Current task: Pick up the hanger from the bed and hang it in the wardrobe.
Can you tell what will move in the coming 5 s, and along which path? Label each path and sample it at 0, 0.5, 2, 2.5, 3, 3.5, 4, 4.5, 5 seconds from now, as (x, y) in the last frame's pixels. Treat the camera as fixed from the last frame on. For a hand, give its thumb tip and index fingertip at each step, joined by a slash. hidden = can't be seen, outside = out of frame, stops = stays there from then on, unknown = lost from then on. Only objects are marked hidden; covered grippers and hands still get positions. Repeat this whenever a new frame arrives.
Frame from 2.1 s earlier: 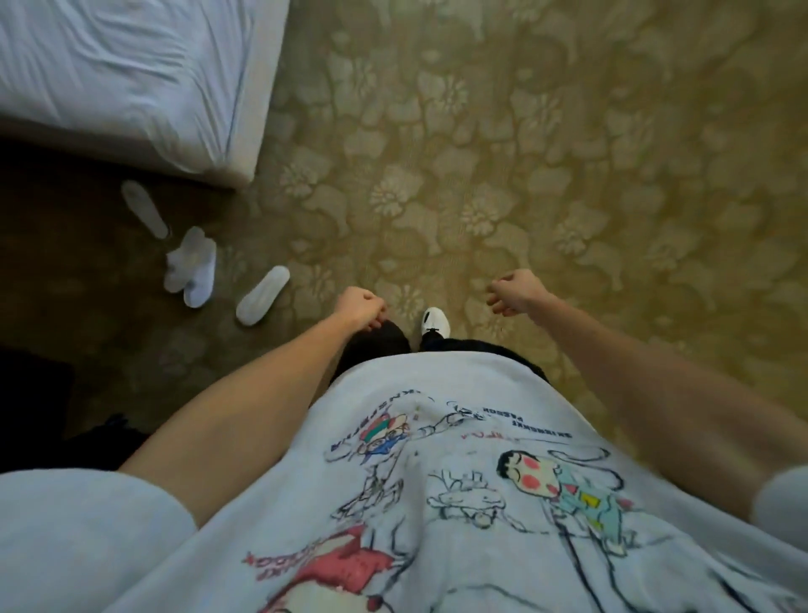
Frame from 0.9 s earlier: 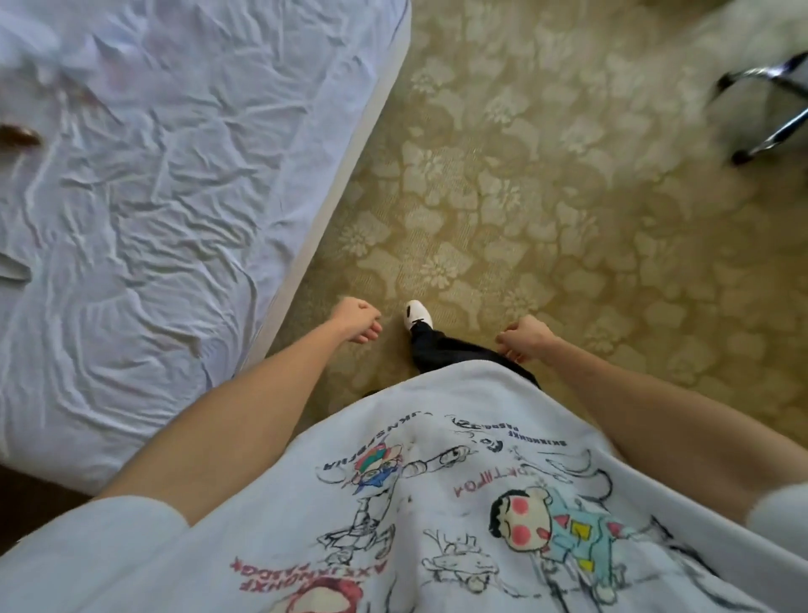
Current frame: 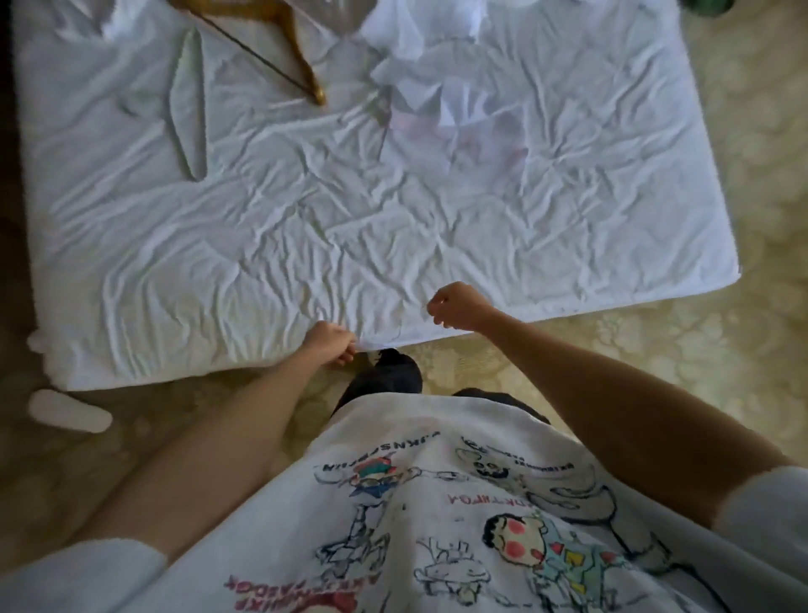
wooden hanger: (268, 23) (268, 23) (303, 83) (286, 66) (188, 128) outside hidden hidden hidden
pale green plastic hanger: (187, 106) (187, 106) (225, 168) (222, 179) (158, 234) outside hidden hidden hidden
left hand: (350, 337)/(354, 345) (346, 225)/(353, 232) (225, 112)/(242, 149) (235, 160)/(251, 167) (153, 211)/(189, 220) outside unknown
right hand: (438, 311)/(438, 316) (443, 205)/(440, 213) (319, 144)/(323, 152) (296, 87)/(311, 108) (180, 134)/(224, 158) outside unknown

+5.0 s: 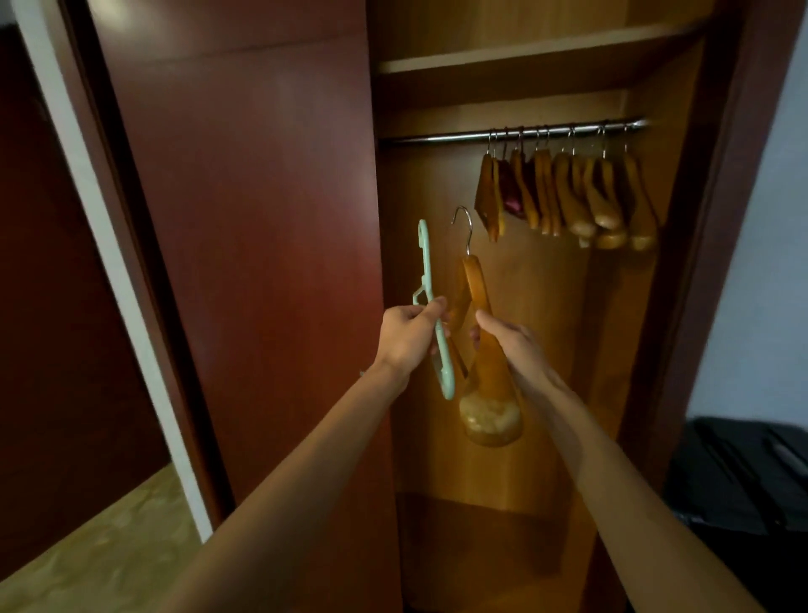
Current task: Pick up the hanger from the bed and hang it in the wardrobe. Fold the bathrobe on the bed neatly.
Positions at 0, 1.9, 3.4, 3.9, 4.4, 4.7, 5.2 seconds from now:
wooden hanger: (481, 329) (470, 200) hidden hidden hidden hidden hidden
pale green plastic hanger: (433, 310) (459, 181) hidden hidden hidden hidden hidden
left hand: (440, 298)/(449, 323) (455, 169)/(456, 182) outside outside unknown
right hand: (478, 311)/(467, 337) (476, 200)/(469, 209) outside outside unknown

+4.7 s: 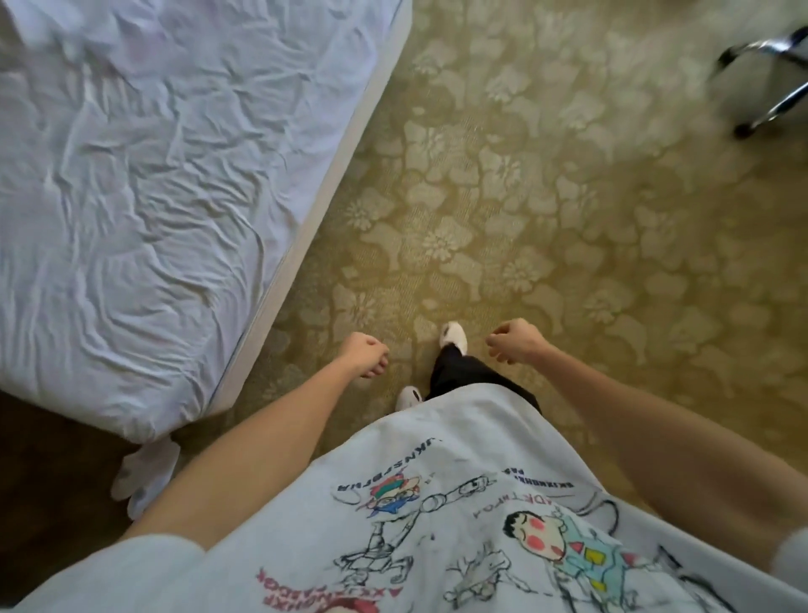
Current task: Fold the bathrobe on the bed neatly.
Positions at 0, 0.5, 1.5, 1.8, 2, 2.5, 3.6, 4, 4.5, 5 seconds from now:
left hand: (384, 351)/(388, 360) (397, 137)/(400, 141) outside outside outside outside outside outside outside outside
right hand: (492, 339)/(490, 348) (495, 122)/(496, 135) outside outside outside outside outside outside outside outside

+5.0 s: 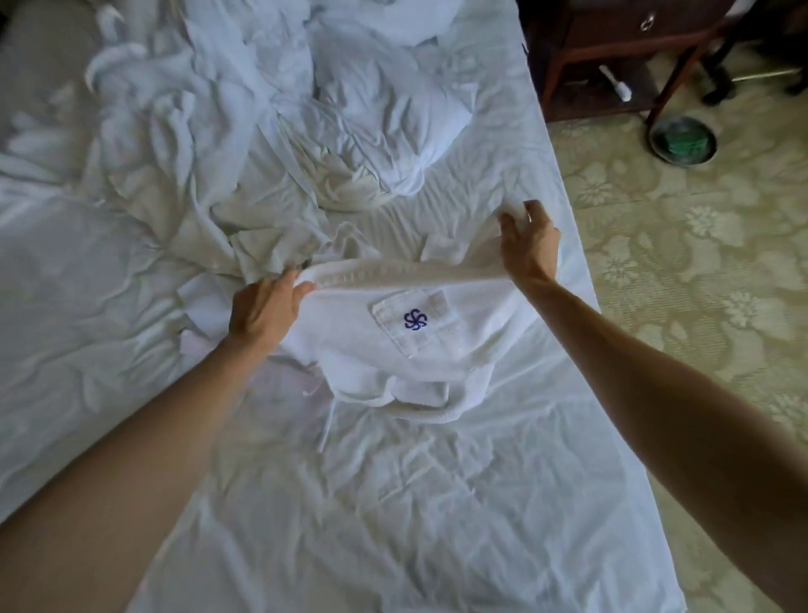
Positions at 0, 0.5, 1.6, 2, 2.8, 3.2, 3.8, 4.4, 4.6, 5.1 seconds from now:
white bathrobe: (398, 322) (247, 299) (414, 348) (447, 368) (429, 137) (416, 303) (419, 315) (425, 312) (424, 311) (428, 317)
left hand: (310, 280)/(291, 276) (56, 259)/(35, 271) (398, 313)/(383, 335) (484, 305)/(474, 299) outside (383, 416)/(382, 402) (379, 399)/(393, 389) (315, 383)/(331, 371) (344, 393)/(359, 385) (349, 379)/(337, 376)
right hand: (507, 214)/(514, 218) (292, 132)/(310, 142) (535, 355)/(544, 350) (583, 395)/(593, 385) outside/(667, 21) (489, 383)/(501, 379) (509, 409)/(505, 391) (502, 399)/(505, 380) (504, 396)/(505, 379) (551, 361)/(559, 362)

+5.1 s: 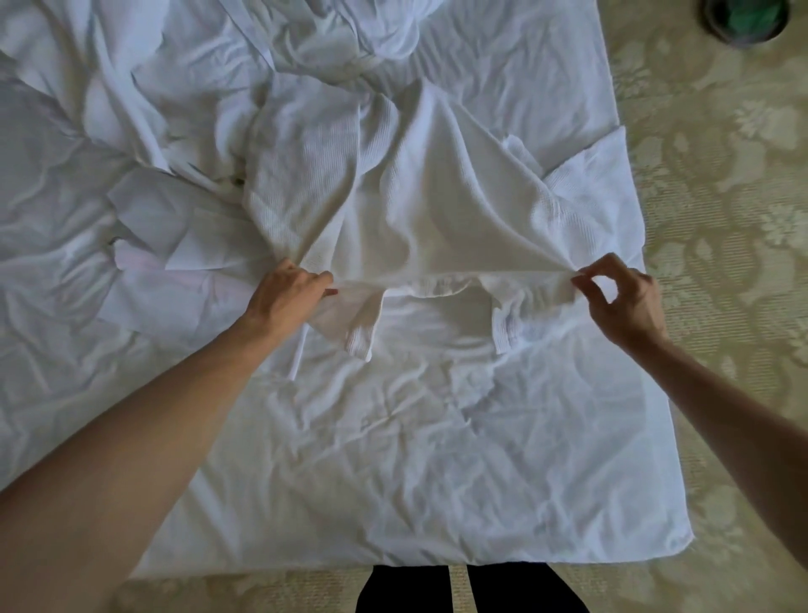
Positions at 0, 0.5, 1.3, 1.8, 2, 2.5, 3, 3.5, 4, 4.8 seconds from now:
white bathrobe: (423, 221) (419, 215) outside hidden hidden hidden hidden (583, 59) (469, 279) (448, 302)
left hand: (325, 298)/(310, 294) (356, 311)/(351, 288) outside unknown
right hand: (578, 274)/(588, 276) (520, 287)/(523, 260) outside unknown

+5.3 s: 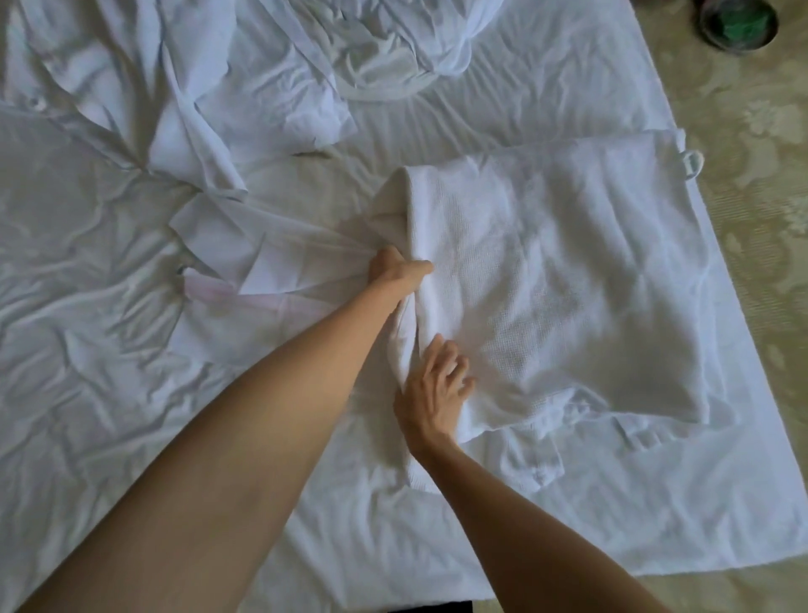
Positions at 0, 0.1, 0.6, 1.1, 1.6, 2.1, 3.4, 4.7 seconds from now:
white bathrobe: (543, 297) (544, 293) (635, 293) (665, 281) (639, 277) (670, 364) (635, 367) outside
left hand: (434, 264)/(410, 269) (436, 258)/(419, 260) (693, 188)/(659, 190) (629, 158)/(586, 143) (604, 197)/(569, 185) (619, 362)/(627, 349) (616, 373)/(581, 367) outside
right hand: (406, 397)/(441, 349) (437, 387)/(448, 356) (713, 334)/(693, 331) (759, 241)/(724, 230) (657, 199)/(667, 175) (789, 349)/(765, 354) (703, 361)/(682, 347) outside

